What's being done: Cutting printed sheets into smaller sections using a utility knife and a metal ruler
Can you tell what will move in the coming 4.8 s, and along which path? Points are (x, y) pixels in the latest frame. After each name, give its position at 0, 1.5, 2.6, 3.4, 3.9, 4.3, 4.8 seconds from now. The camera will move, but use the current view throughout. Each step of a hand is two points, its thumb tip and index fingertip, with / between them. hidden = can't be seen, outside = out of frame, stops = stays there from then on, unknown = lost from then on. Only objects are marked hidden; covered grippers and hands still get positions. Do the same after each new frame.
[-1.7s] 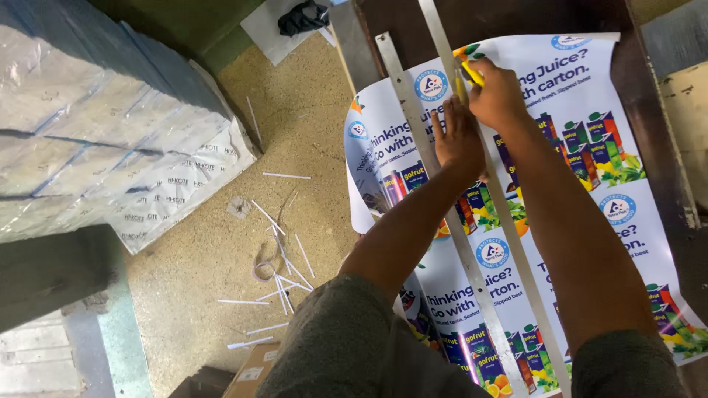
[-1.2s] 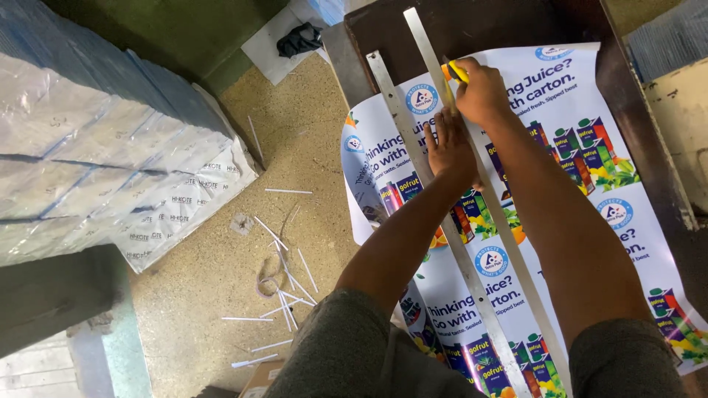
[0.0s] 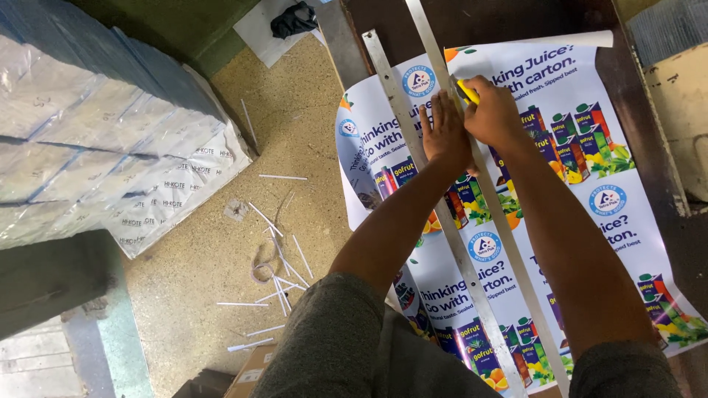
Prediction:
yellow utility knife: (468, 91) (515, 188) (534, 229) (555, 280) (562, 288) (572, 323) outside
long steel ruler: (487, 188) (497, 208) (510, 227) (514, 243) (533, 262) (512, 251) (508, 248)
left hand: (474, 176)/(453, 98) (475, 154)/(476, 156) (506, 226)/(494, 177) (507, 227)/(504, 227) (538, 267)/(535, 241) (524, 286)/(513, 219) (525, 292)/(513, 221)
right hand: (468, 106)/(465, 83) (522, 201)/(508, 180) (535, 237)/(528, 221) (562, 296)/(551, 273) (566, 300)/(555, 280) (573, 343)/(568, 311) outside/(594, 386)

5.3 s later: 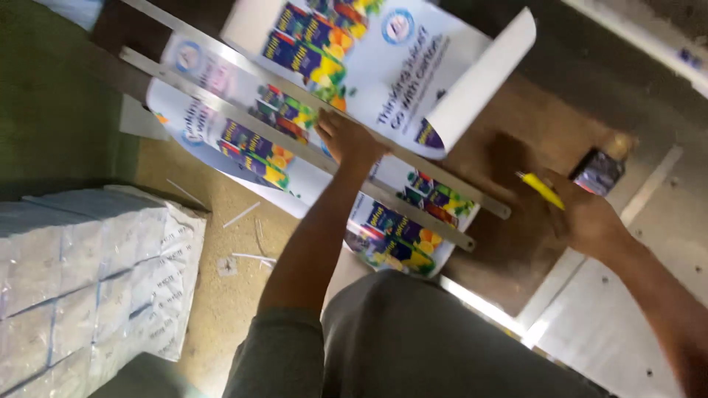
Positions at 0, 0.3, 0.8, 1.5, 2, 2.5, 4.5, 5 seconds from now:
yellow utility knife: (542, 189) (546, 146) (494, 133) (610, 336) outside (620, 340) hidden hidden
long steel ruler: (326, 113) (324, 107) (326, 114) (326, 114) (326, 114) (326, 114) (358, 121) (369, 64)
steel ruler with holes: (304, 151) (304, 151) (304, 151) (304, 151) (304, 151) (304, 151) (359, 154) (370, 120)
large printed juice poster sheet: (301, 166) (301, 166) (301, 166) (301, 166) (301, 166) (301, 166) (347, 169) (345, 153)
printed juice poster section: (371, 61) (371, 61) (377, 58) (510, 196) outside outside hidden hidden
left hand: (395, 153)/(335, 110) (382, 149)/(329, 106) (251, 45)/(242, 24) (394, 143)/(393, 112) (597, 258)/(631, 258) (402, 249)/(406, 244) (220, 13)/(209, 10) outside
right hand: (553, 209)/(544, 171) (511, 132)/(514, 151) (444, 124)/(470, 152) (572, 304)/(589, 312) outside (599, 331)/(636, 352) unknown

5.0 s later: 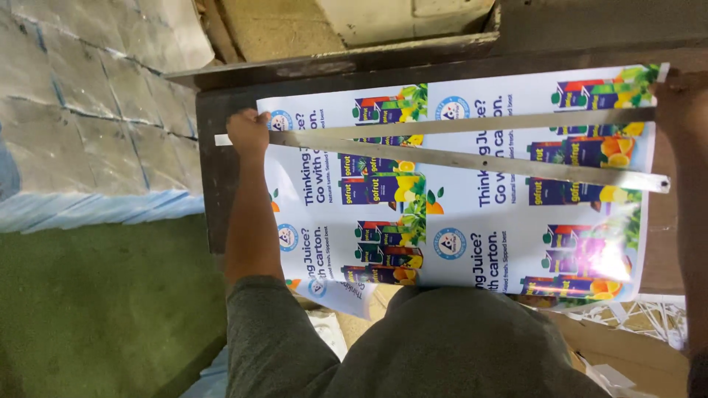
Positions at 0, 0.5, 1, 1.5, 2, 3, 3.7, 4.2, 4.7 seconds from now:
long steel ruler: (442, 126) (459, 131) (476, 151) (476, 151) (476, 151) (452, 195) (467, 222) (471, 259) (464, 273)
steel ruler with holes: (448, 158) (456, 157) (458, 163) (450, 219) (428, 289) (473, 293) stops
left hand: (268, 112)/(261, 125) (276, 114)/(258, 100) (366, 162)/(375, 144) (364, 218)/(375, 197) (372, 290)/(377, 274) (640, 323)/(581, 278) (671, 306)/(659, 275) (673, 312)/(658, 283) (692, 329)/(676, 306)
right hand: (650, 85)/(658, 91) (659, 90)/outside (605, 201)/(611, 163) (599, 257)/(608, 213) (601, 312)/(603, 284) (604, 173)/(625, 150) (616, 194)/(622, 183) (621, 235)/(622, 216) (615, 244)/(614, 229)

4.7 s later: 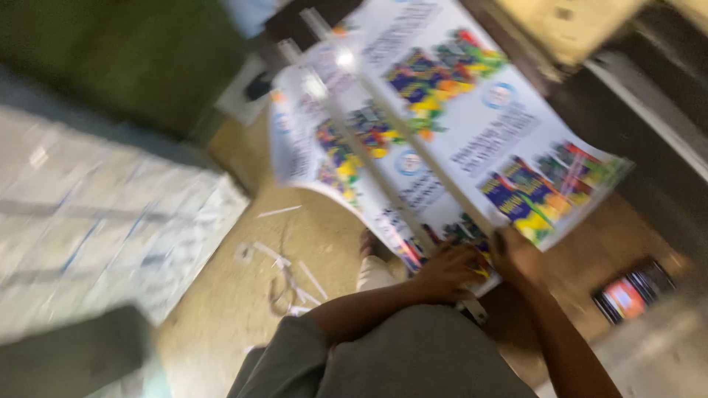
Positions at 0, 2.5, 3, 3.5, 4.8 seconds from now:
yellow utility knife: hidden hidden hidden (504, 295) (528, 266)
long steel ruler: (407, 135) (419, 164) (416, 169) (428, 159) (423, 151)
left hand: (480, 300)/(485, 281) (371, 92)/(342, 52) (369, 92)/(341, 53) (358, 95)/(332, 54) (358, 90)/(333, 49)

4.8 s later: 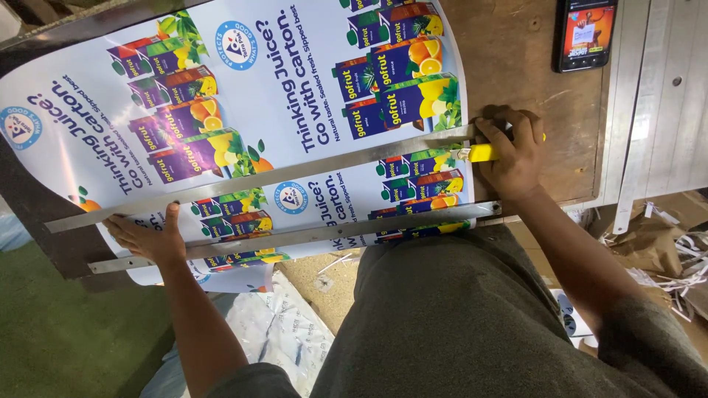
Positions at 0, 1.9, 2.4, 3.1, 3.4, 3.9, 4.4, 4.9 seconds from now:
yellow utility knife: (485, 153) hidden hidden (483, 149) (473, 148) (473, 147) (458, 106) (90, 212)
long steel ruler: (282, 174) (277, 166) (279, 165) (279, 172) (270, 171) (266, 171) (261, 173) (231, 187)
left hand: (175, 203)/(108, 215) (178, 194)/(108, 212) (179, 194)/(111, 211) (187, 202)/(120, 215) (177, 199)/(110, 211) (174, 197)/(109, 211) (197, 184)/(121, 206) (191, 200)/(118, 219)

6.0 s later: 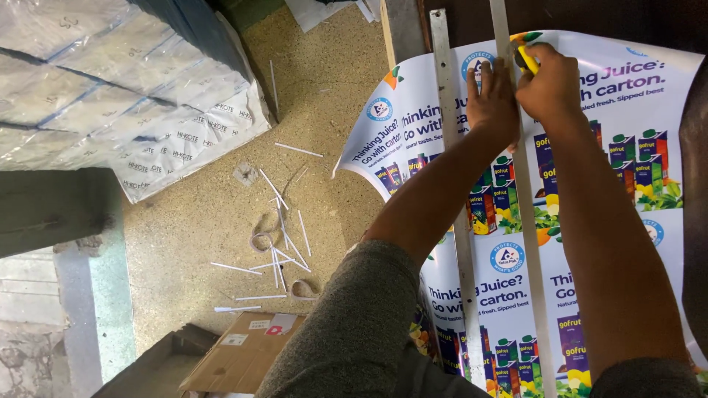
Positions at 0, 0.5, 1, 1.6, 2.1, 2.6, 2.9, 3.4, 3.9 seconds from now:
yellow utility knife: (529, 60) (544, 126) (548, 148) (547, 146) (553, 177) (572, 256) (573, 263) (574, 267) (576, 278)
long steel ruler: (525, 205) (531, 211) (534, 223) (542, 241) (537, 240) (541, 241) (538, 240) (549, 261) (547, 265)
left hand: (509, 150)/(508, 66) (516, 149)/(511, 67) (518, 131)/(516, 121) (529, 196)/(530, 144) (526, 211)/(525, 133) (531, 208)/(524, 132) (529, 200)/(531, 171) (547, 244)/(541, 220) (545, 280)/(545, 212)
right hand: (523, 74)/(527, 47) (542, 137)/(542, 115) (545, 159)/(544, 145) (546, 160)/(545, 142) (546, 192)/(552, 176) (567, 271)/(568, 245) (568, 275)/(570, 249) (575, 279)/(571, 260) (556, 294)/(571, 271)

